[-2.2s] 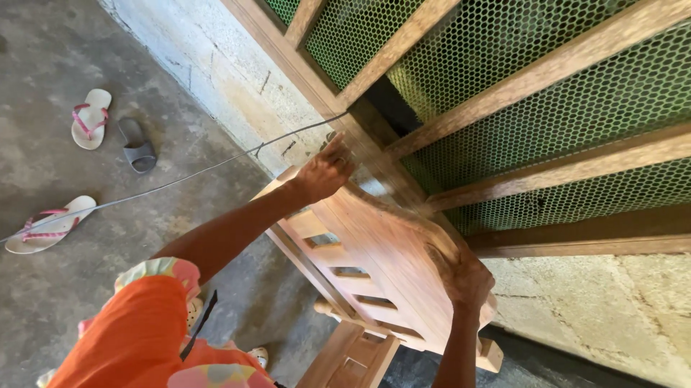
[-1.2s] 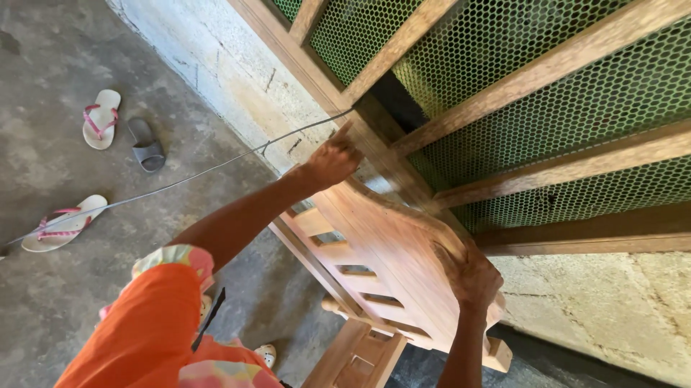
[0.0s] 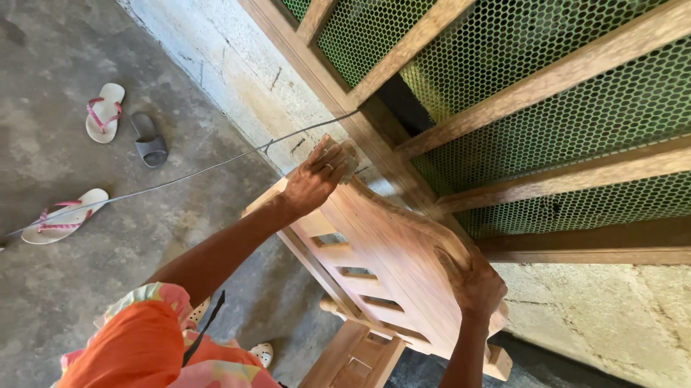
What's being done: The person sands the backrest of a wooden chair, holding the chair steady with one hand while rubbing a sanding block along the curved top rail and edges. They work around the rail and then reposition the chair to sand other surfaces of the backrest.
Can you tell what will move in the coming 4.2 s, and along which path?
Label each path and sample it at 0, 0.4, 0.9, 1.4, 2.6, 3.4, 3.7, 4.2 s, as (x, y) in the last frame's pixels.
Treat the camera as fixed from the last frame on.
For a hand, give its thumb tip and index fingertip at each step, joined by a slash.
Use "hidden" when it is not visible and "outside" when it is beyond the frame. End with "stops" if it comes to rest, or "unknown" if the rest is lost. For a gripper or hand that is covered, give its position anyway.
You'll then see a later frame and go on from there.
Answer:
left hand: (331, 176)/(344, 159) (343, 167)/(342, 156) (335, 162)/(342, 151) (336, 158)/(342, 147) (325, 149)/(334, 139) (343, 157)/(349, 148) (339, 177)/(352, 163) (341, 183)/(348, 168)

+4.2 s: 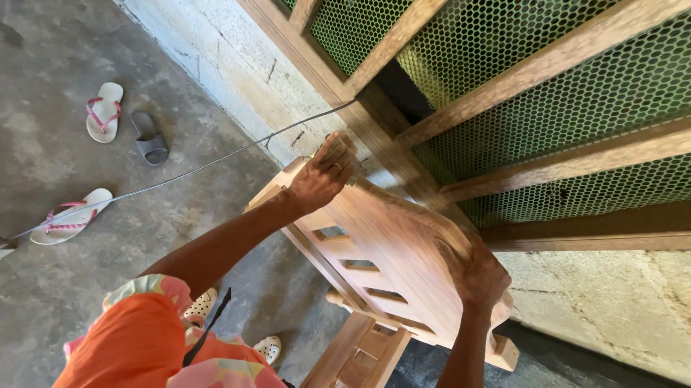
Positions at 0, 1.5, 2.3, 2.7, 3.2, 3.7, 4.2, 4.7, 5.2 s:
left hand: (339, 177)/(346, 161) (341, 166)/(329, 172) (358, 164)/(353, 161) (354, 163)/(354, 159) (356, 163)/(359, 156) (343, 167)/(355, 154) (343, 164)/(350, 148) (348, 165)/(356, 144) (343, 160)/(352, 143)

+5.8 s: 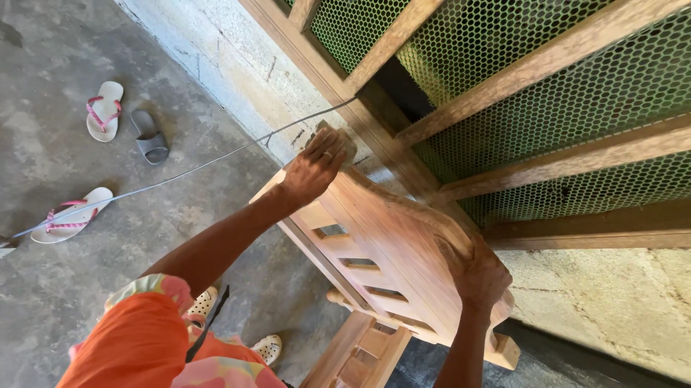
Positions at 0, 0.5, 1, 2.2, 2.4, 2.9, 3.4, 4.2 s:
folded sandpaper pad: (337, 142) (336, 141) (335, 139) (333, 147) (322, 128) (326, 131) (330, 131) (332, 136)
left hand: (332, 164)/(342, 145) (331, 164)/(341, 144) (331, 163)/(340, 143) (332, 169)/(338, 146) (318, 149)/(330, 126) (317, 137)/(327, 116) (327, 137)/(332, 118) (325, 157)/(339, 142)

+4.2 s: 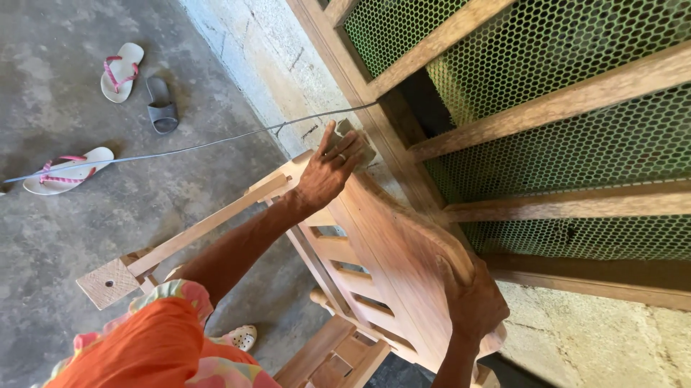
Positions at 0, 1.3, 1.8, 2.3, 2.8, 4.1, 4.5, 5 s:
folded sandpaper pad: (355, 143) (363, 138) (360, 143) (361, 151) (362, 153) (368, 150) (363, 154) (364, 156)
left hand: (344, 162)/(361, 150) (364, 155)/(373, 145) (354, 160)/(367, 152) (357, 171)/(367, 162) (357, 173)/(370, 162) (363, 174)/(373, 158) (359, 175)/(369, 163) (359, 182)/(367, 167)

